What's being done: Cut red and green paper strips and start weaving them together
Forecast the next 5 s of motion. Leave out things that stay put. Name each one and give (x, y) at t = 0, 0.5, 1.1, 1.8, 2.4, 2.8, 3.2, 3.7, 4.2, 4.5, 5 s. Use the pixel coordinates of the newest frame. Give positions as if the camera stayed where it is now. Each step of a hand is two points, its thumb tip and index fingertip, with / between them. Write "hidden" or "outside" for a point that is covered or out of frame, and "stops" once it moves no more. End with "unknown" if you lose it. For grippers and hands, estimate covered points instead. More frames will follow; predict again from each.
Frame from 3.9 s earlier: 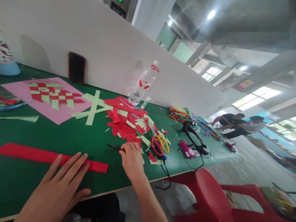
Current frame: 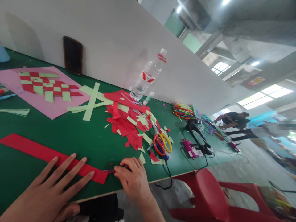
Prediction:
long red paper strip: (55, 158) (56, 158) (58, 158) (62, 160) (63, 161) (66, 161) (66, 160) (66, 161) (67, 162) (67, 164) (70, 165)
purple craft knife: (113, 171) (110, 169) (106, 169) (106, 170) (104, 169) (103, 169) (102, 168) (99, 168) (97, 167) stops
left hand: (81, 202)/(93, 175) (82, 207)/(93, 175) (83, 208)/(93, 175) (80, 216)/(94, 178) (81, 214)/(91, 172) (73, 210)/(83, 168) (70, 214)/(81, 169) (69, 215)/(80, 167) (71, 215)/(77, 165) stops
right hand: (115, 169)/(114, 169) (111, 168)/(111, 166) (107, 167)/(107, 166) (107, 168)/(106, 168) (106, 167)/(105, 166) (104, 170)/(103, 168) (104, 167)/(104, 166) (100, 168)/(101, 166) (98, 167)/(99, 166) (98, 167)/(98, 165) (96, 168)/(96, 165)

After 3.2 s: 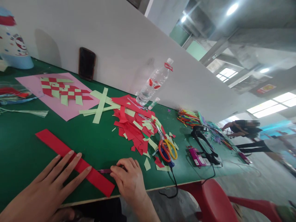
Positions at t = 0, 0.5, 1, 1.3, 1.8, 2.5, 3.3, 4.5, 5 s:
long red paper strip: (75, 161) (76, 162) (76, 162) (77, 165) (80, 166) (80, 167) (81, 170) (83, 173) (84, 173)
purple craft knife: (109, 171) (106, 170) (104, 169) (103, 170) (102, 170) (102, 169) (100, 169) stops
left hand: (77, 215)/(89, 171) (76, 216)/(88, 168) (78, 216)/(85, 166) (78, 216)/(85, 165) (77, 218)/(86, 167) (72, 214)/(83, 165) (74, 213)/(81, 163) (73, 215)/(83, 166) (73, 214)/(83, 165)
right hand: (111, 170)/(110, 169) (107, 171)/(108, 168) (105, 170)/(106, 168) (105, 169)/(105, 168) (103, 170)/(104, 168) (104, 169)/(104, 168) (102, 169)/(102, 167) (104, 170)/(103, 168) (101, 167)/(101, 166)

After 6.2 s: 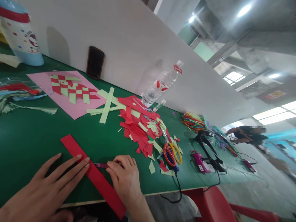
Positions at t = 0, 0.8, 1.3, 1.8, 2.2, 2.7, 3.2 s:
long red paper strip: (93, 173) (95, 175) (94, 175) (97, 178) (98, 176) (98, 176) (96, 181)
left hand: (78, 218)/(91, 168) (78, 216)/(87, 165) (79, 215)/(88, 164) (79, 217)/(91, 168) (76, 218)/(93, 176) (77, 219)/(93, 176) (75, 217)/(91, 177)

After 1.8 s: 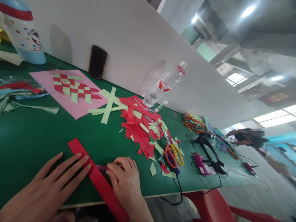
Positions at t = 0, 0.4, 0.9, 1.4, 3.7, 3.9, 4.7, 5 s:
long red paper strip: (98, 179) (99, 177) (99, 177) (97, 181) (106, 191) (96, 170) (80, 155) (77, 155)
purple craft knife: (106, 167) (106, 167) (105, 164) (106, 168) (153, 190) (140, 202) (119, 181) (113, 173)
left hand: (79, 218)/(92, 168) (77, 219)/(94, 176) (78, 219)/(94, 176) (76, 218)/(92, 178) (117, 176)/(110, 169) (118, 169)/(113, 167) unknown
right hand: (108, 166)/(107, 166) (107, 167)/(107, 166) (107, 164)/(106, 163) (109, 168)/(107, 167) (145, 194)/(133, 182) (128, 214)/(114, 203) (113, 185)/(117, 198) (110, 178)/(111, 189)

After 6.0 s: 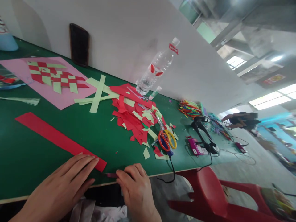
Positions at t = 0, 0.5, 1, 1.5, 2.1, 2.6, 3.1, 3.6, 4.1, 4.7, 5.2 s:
long red paper strip: (62, 141) (61, 141) (61, 139) (62, 139) (61, 142) (61, 142) (65, 142) (66, 142) (67, 142) (68, 143) (69, 143)
purple craft knife: (113, 176) (113, 177) (119, 175) (116, 174) (115, 166) (113, 164) (114, 164) (112, 163) (108, 161) (107, 157) (104, 156)
left hand: (89, 180)/(96, 168) (89, 177)/(98, 168) (94, 164)/(99, 162) (88, 160)/(99, 163) (93, 176)/(100, 165) (90, 190)/(99, 169) (86, 190)/(98, 173) (82, 191)/(98, 173) (82, 193)/(99, 173) (81, 197)/(98, 173) (80, 197)/(98, 173)
right hand: (120, 175)/(116, 174) (121, 176)/(116, 174) (126, 175)/(120, 173) (123, 174)/(118, 172) (121, 167)/(116, 164) (120, 165)/(115, 163) (118, 163)/(114, 161) (116, 162)/(113, 160) (112, 161)/(109, 158) (110, 158)/(108, 155) (107, 156)/(105, 153)

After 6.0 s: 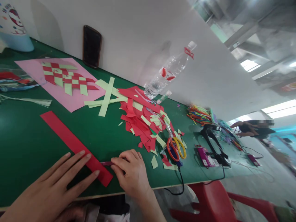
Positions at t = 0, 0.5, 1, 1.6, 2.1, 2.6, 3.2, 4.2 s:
long red paper strip: (77, 147) (79, 147) (78, 147) (78, 147) (78, 147) (78, 146) (78, 147) (80, 161)
purple craft knife: (110, 163) (109, 163) (108, 161) (108, 159) (109, 159) (106, 160) (106, 158) (138, 144)
left hand: (84, 198)/(99, 175) (79, 198)/(97, 173) (82, 204)/(98, 173) (82, 204)/(98, 173) (80, 203)/(98, 174) (82, 211)/(97, 175) (81, 204)/(98, 175) (83, 160)/(86, 166)
right hand: (112, 163)/(110, 161) (113, 162)/(110, 160) (112, 161)/(109, 159) (113, 161)/(109, 158) (112, 160)/(109, 158) (110, 160)/(107, 158) (110, 159)/(106, 156) (108, 173)/(105, 165)

